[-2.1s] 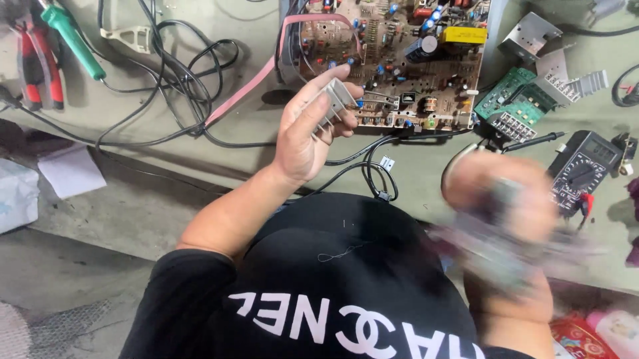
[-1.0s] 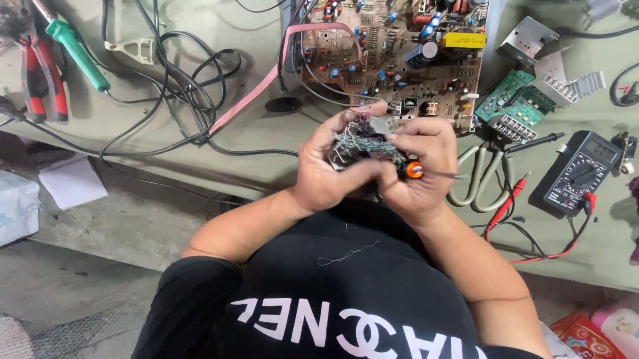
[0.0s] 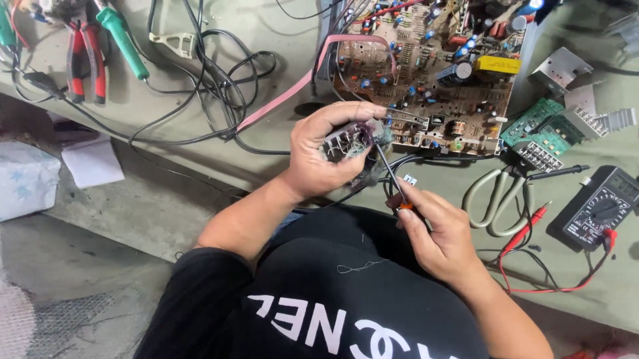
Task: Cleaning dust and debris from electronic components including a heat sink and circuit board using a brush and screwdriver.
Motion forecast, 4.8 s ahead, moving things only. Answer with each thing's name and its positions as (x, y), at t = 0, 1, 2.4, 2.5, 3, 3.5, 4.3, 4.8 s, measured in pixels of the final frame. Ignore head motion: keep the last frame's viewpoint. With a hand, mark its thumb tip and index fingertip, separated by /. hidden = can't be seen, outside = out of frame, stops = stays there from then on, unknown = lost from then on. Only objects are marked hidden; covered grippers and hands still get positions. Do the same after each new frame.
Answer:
finned aluminum heat sink: (344, 141) (351, 103) (345, 150) (349, 155) (341, 169) (346, 167) (350, 160) (354, 143)
frayed multicolored rag: (371, 150) (361, 128) (362, 166) (374, 179) (367, 181) (365, 171) (371, 177) (376, 146)
orange and black screwdriver: (402, 197) (403, 201) (398, 201) (398, 206) (393, 199) (395, 193) (404, 193) (409, 183)
left hand: (375, 143)/(372, 117) (351, 112)/(352, 81) (372, 170)/(383, 157) (373, 177)/(387, 167) (369, 181)/(382, 173) (370, 171)/(385, 164) (376, 185)/(394, 173) (380, 159)/(397, 142)
right hand: (406, 210)/(397, 180) (404, 217)/(401, 190) (402, 213)/(394, 190) (402, 216)/(393, 195) (401, 215)/(393, 197) (405, 210)/(396, 193) (410, 214)/(401, 199) (418, 203)/(409, 184)

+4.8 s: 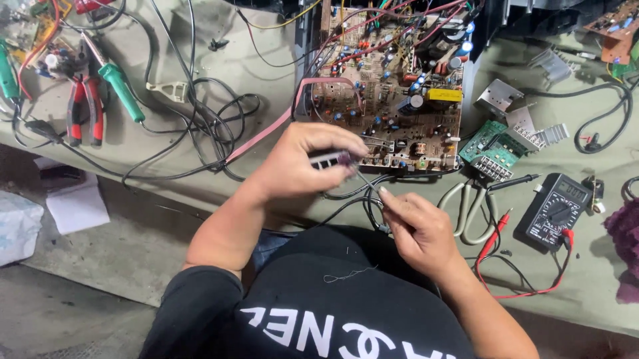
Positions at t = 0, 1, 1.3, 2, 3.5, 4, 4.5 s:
finned aluminum heat sink: (327, 160) (320, 149) (320, 158) (335, 184) (318, 148) (324, 149) (346, 164)
frayed multicolored rag: (345, 161) (347, 158) (339, 156) (339, 127) (379, 183) (406, 182) (402, 131)
orange and black screwdriver: (379, 193) (376, 186) (379, 184) (381, 193) (418, 196) (442, 195) (439, 171)
left hand: (350, 171)/(362, 156) (313, 125)/(350, 128) (324, 134)/(356, 130) (361, 178)/(365, 168) (295, 121)/(329, 123) (297, 107)/(337, 118) (353, 146)/(363, 127)
right hand: (389, 211)/(379, 194) (388, 204)/(375, 188) (392, 202)/(380, 185) (387, 205)/(378, 189) (387, 194)/(393, 181) (409, 190)/(420, 181) (413, 165)/(422, 143)

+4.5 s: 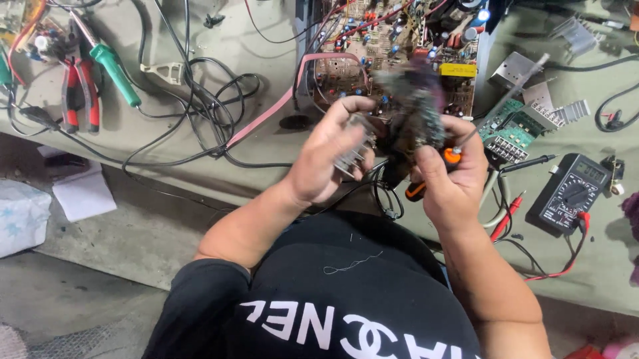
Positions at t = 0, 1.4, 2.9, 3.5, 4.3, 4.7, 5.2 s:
finned aluminum heat sink: (352, 148) (341, 120) (357, 144) (344, 149) (341, 162) (344, 168) (338, 137)
frayed multicolored rag: (412, 112) (371, 112) (397, 142) (389, 153) (390, 168) (390, 172) (377, 137)
orange and black screwdriver: (452, 155) (404, 182) (403, 191) (395, 204) (390, 212) (388, 209) (386, 205)
left hand: (360, 128)/(370, 107) (352, 128)/(349, 94) (368, 157)/(379, 119) (353, 152)/(380, 134) (351, 175)/(377, 156) (375, 181)/(386, 174) (323, 140)/(353, 126)
right hand: (424, 148)/(434, 125) (401, 197)/(397, 163) (398, 202)/(393, 176) (385, 204)/(378, 183) (384, 214)/(376, 200) (377, 216)/(371, 197) (381, 211)/(373, 186)

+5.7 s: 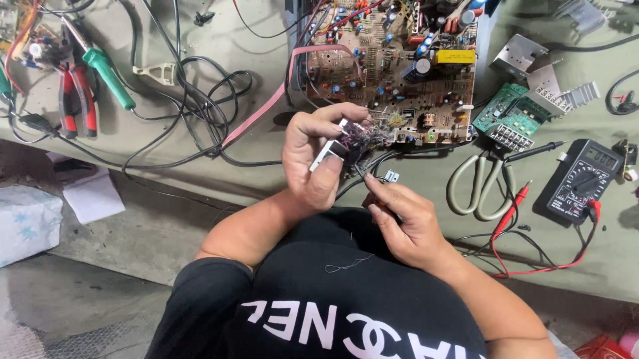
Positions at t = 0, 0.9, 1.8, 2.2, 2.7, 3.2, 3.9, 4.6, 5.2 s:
finned aluminum heat sink: (332, 148) (334, 141) (333, 142) (341, 146) (337, 149) (338, 151) (334, 173) (336, 145) (319, 130)
frayed multicolored rag: (367, 141) (370, 142) (375, 149) (378, 157) (378, 158) (375, 159) (374, 164) (375, 160) (413, 141)
orange and black screwdriver: (373, 192) (373, 189) (372, 190) (374, 195) (372, 198) (371, 197) (372, 204) (371, 199) (405, 194)
left hand: (336, 157)/(333, 133) (324, 149)/(338, 134) (326, 150)/(337, 136) (330, 146)/(345, 136) (326, 152)/(341, 140) (331, 153)/(347, 141) (345, 198)/(353, 171) (340, 148)/(351, 149) (293, 98)/(323, 113)
right hand: (374, 206)/(366, 179) (375, 205)/(369, 178) (376, 204)/(369, 179) (377, 206)/(372, 182) (379, 209)/(373, 188) (376, 211)/(369, 188) (374, 211)/(366, 188) (374, 209)/(366, 186) (393, 201)/(399, 169)

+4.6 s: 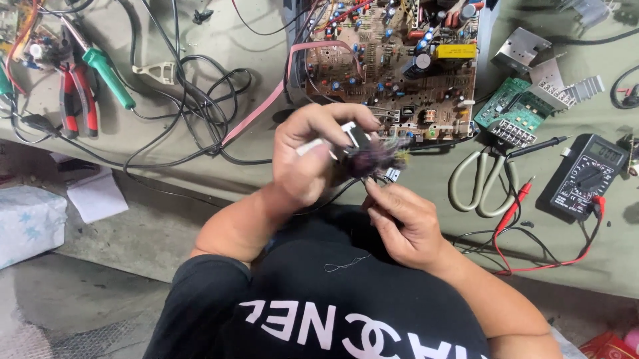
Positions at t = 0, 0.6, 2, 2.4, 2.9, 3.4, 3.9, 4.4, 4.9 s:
finned aluminum heat sink: (333, 143) (317, 128) (331, 133) (335, 146) (336, 149) (332, 129) (333, 138) (337, 141) (327, 138)
frayed multicolored rag: (373, 158) (412, 138) (376, 147) (381, 152) (386, 151) (381, 132) (376, 131) (380, 139) (384, 145)
orange and black screwdriver: (370, 196) (405, 192) (386, 200) (377, 200) (380, 199) (405, 191) (394, 186) (380, 187) (375, 190)
left hand: (338, 145)/(349, 146) (290, 95)/(321, 110) (310, 124)/(348, 120) (320, 152)/(359, 128) (361, 181)/(361, 122) (363, 137)/(358, 105) (360, 145)/(367, 111) (364, 141)/(366, 117) (351, 141)/(352, 106)
right hand: (374, 207)/(365, 183) (393, 199)/(398, 167) (378, 206)/(375, 191) (374, 207)/(368, 189) (377, 204)/(374, 183) (395, 200)/(392, 173) (396, 200)/(385, 176) (384, 198)/(373, 175) (380, 203)/(372, 181)

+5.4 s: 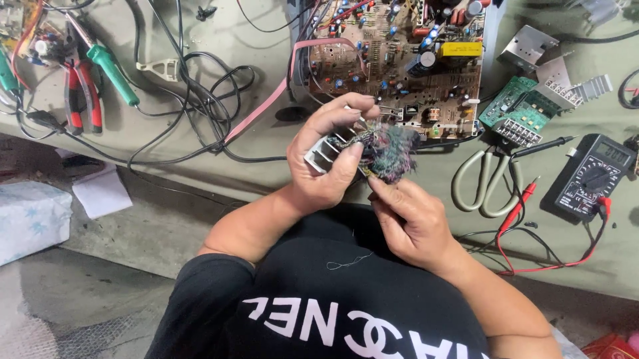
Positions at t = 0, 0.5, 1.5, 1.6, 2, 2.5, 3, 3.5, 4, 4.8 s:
finned aluminum heat sink: (332, 146) (339, 156) (343, 162) (344, 165) (348, 167) (343, 157) (326, 121) (337, 131) (338, 125) (340, 160)
frayed multicolored rag: (387, 150) (402, 178) (411, 182) (412, 186) (387, 172) (408, 182) (374, 150) (370, 147) (367, 151) (392, 164)
orange and black screwdriver: (376, 193) (380, 205) (382, 200) (383, 199) (384, 197) (380, 191) (377, 184) (392, 186) (392, 185) (382, 195)
left hand: (361, 145)/(358, 115) (366, 163)/(367, 125) (371, 180)/(381, 153) (377, 187)/(390, 157) (373, 167)/(393, 157) (372, 180)/(384, 155) (360, 134)/(368, 102) (367, 149)/(375, 101) (351, 146)/(370, 102) (370, 163)/(378, 135)
right hand: (382, 201)/(371, 184) (374, 201)/(372, 200) (383, 212)/(376, 201) (382, 213)/(376, 204) (388, 208)/(376, 190) (378, 205)/(372, 195) (386, 201)/(376, 180) (394, 198)/(383, 172) (396, 196)/(386, 174) (385, 203)/(373, 185)

